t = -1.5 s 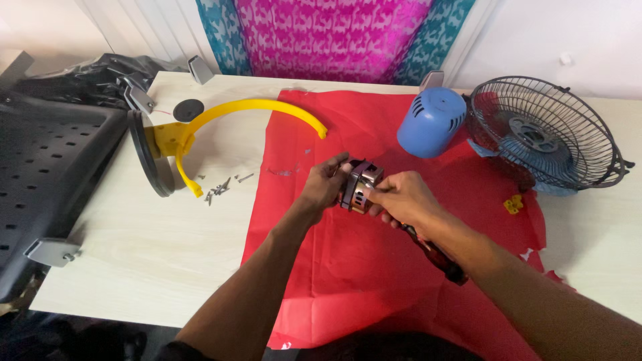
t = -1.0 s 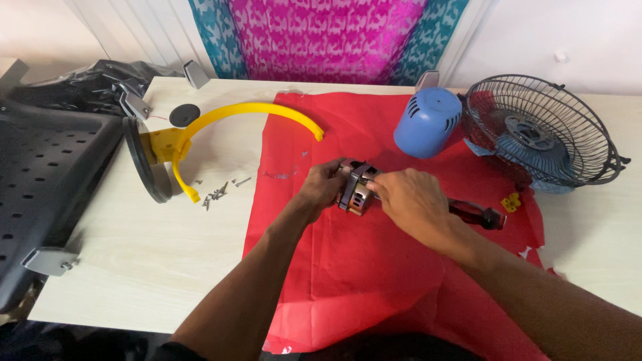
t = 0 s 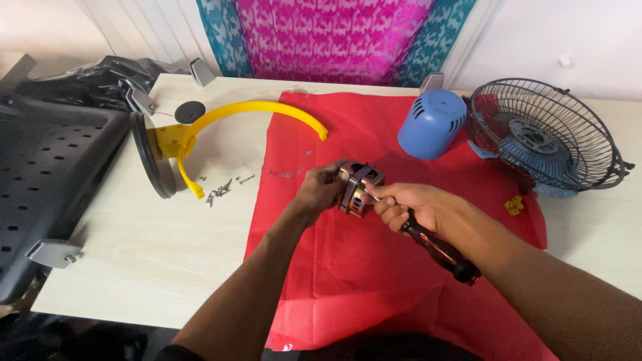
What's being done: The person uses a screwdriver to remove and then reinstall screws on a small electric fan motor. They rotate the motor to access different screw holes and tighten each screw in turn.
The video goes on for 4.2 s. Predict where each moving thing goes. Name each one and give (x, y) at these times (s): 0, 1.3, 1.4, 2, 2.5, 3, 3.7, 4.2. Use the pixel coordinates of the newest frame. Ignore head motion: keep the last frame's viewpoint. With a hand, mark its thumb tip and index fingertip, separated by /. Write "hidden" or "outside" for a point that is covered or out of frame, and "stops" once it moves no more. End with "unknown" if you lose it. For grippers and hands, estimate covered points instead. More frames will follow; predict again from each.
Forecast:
dark red-handled screwdriver: (422, 237) (445, 257) (452, 261) hidden hidden hidden hidden hidden
left hand: (346, 176)/(352, 162) (360, 165)/(359, 176) (359, 167)/(351, 167) (354, 175)/(349, 158) (345, 195)/(340, 171) (381, 161)/(380, 180) (345, 162)/(339, 167) (342, 187)/(334, 185)
right hand: (371, 187)/(367, 200) (371, 205)/(396, 210) (371, 209)/(396, 214) (373, 201)/(400, 210) (364, 212)/(381, 207) (360, 210)/(373, 195) (379, 197)/(373, 184) (381, 207)/(380, 200)

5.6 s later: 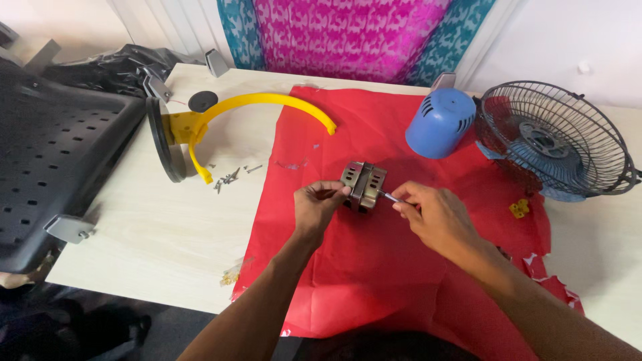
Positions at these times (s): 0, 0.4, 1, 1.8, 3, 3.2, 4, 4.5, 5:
dark red-handled screwdriver: (501, 254) (464, 227) (454, 223) hidden (418, 210) (413, 208) (415, 220) stops
left hand: (346, 188)/(343, 186) (347, 188)/(344, 180) (346, 188)/(343, 179) (348, 188)/(344, 177) (306, 179)/(305, 171) (330, 193)/(338, 182) (376, 206)/(345, 185) (351, 193)/(360, 186) (358, 195)/(358, 185)
right hand: (395, 205)/(397, 197) (382, 204)/(382, 201) (380, 203)/(380, 200) (375, 204)/(378, 206) (404, 182)/(403, 169) (399, 183)/(402, 172) (388, 195)/(385, 192) (375, 188)/(383, 155) (370, 193)/(370, 176)

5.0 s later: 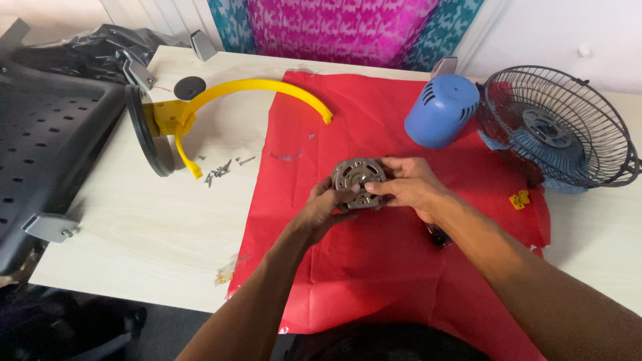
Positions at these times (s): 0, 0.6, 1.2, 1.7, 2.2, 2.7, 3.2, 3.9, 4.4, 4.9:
metal fan motor: (358, 183) (358, 177) (368, 165) (373, 163) (365, 173) (366, 190) (362, 206) (354, 196) (345, 200) (354, 208)
long metal screw: hidden hidden hidden hidden hidden hidden hidden hidden (297, 158) (354, 172)
left hand: (356, 188)/(355, 177) (362, 208)/(340, 160) (359, 187)/(354, 149) (341, 171)/(352, 146) (339, 179)/(345, 152) (337, 182)/(344, 167) (237, 176)/(228, 164) (230, 178)/(226, 175) (297, 159)/(295, 160) (364, 183)/(356, 164)
right hand: (369, 187)/(367, 168) (380, 195)/(375, 155) (367, 197)/(368, 149) (367, 205)/(378, 136) (359, 207)/(372, 146) (367, 215)/(367, 161) (362, 225)/(358, 188) (362, 223)/(351, 175) (355, 233)/(347, 175) (368, 175)/(362, 179)

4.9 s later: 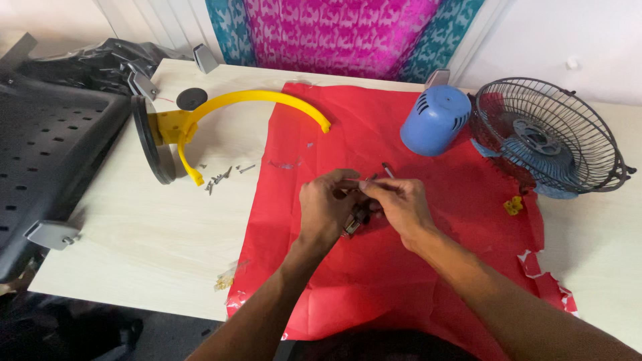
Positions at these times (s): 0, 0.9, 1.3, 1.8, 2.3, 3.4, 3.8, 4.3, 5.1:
metal fan motor: (353, 217) (355, 192) (355, 202) (355, 202) (356, 204) (358, 202) (357, 199) (358, 199) (364, 201)
dark red-handled screwdriver: (389, 172) (389, 172) (389, 172) (389, 172) (389, 172) (400, 211) (423, 177) (412, 173) (416, 155)
long metal screw: (353, 182) (398, 162) (373, 179) (371, 185) (372, 186) hidden hidden hidden hidden
left hand: (363, 192)/(355, 173) (377, 212)/(344, 177) (379, 229)/(337, 189) (378, 230)/(339, 186) (375, 235)/(342, 180) (378, 231)/(353, 178) (377, 222)/(361, 178) (378, 221)/(356, 179) (385, 220)/(362, 180)
right hand: (366, 185)/(361, 188) (392, 165)/(391, 162) (380, 176)/(377, 167) (375, 183)/(367, 178) (375, 189)/(369, 180) (387, 192)/(389, 167) (416, 166)/(389, 165) (419, 150)/(385, 175) (410, 151)/(403, 149)

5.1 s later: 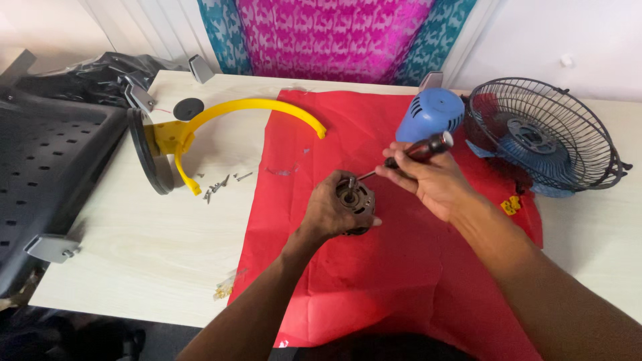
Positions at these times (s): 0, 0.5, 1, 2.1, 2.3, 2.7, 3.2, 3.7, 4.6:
dark red-handled screwdriver: (405, 157) (390, 123) (388, 120) (375, 126) (374, 126) (375, 124) (374, 123) (378, 128) (373, 124)
left hand: (377, 223)/(354, 183) (333, 180)/(355, 178) (360, 188)/(357, 180) (357, 185)/(356, 180) (358, 184)/(357, 181) (359, 184)/(357, 182) (356, 183)/(356, 182) (359, 184)/(356, 177) (362, 175)/(364, 167)
right hand: (400, 154)/(393, 152) (378, 119)/(389, 116) (373, 115)/(389, 115) (358, 128)/(376, 122) (356, 129)/(375, 125) (359, 125)/(377, 121) (366, 141)/(374, 115) (352, 138)/(373, 128) (357, 146)/(378, 136)

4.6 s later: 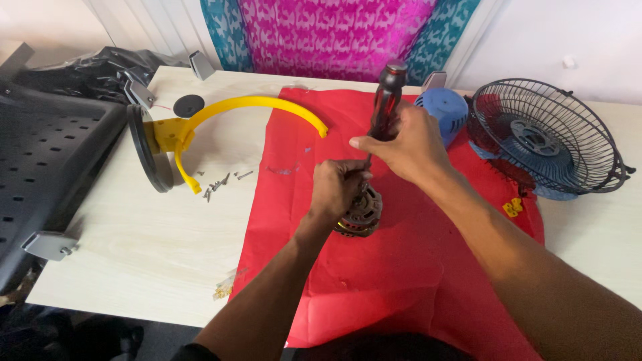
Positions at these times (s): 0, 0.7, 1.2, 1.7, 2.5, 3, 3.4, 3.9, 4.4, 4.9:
left hand: (365, 174)/(367, 166) (373, 181)/(370, 174) (368, 178)/(374, 174) (379, 180)/(374, 167) (370, 177)/(377, 171) (370, 177)/(376, 172) (376, 180)/(376, 175) (374, 180)/(379, 175) (375, 180)/(381, 177) (381, 184)/(379, 175)
right hand: (361, 145)/(382, 135) (361, 147)/(379, 130) (374, 148)/(372, 127) (369, 149)/(379, 131) (373, 154)/(370, 138) (369, 156)/(379, 145) (370, 154)/(374, 129) (374, 159)/(376, 141) (371, 157)/(389, 144) (379, 161)/(375, 139)

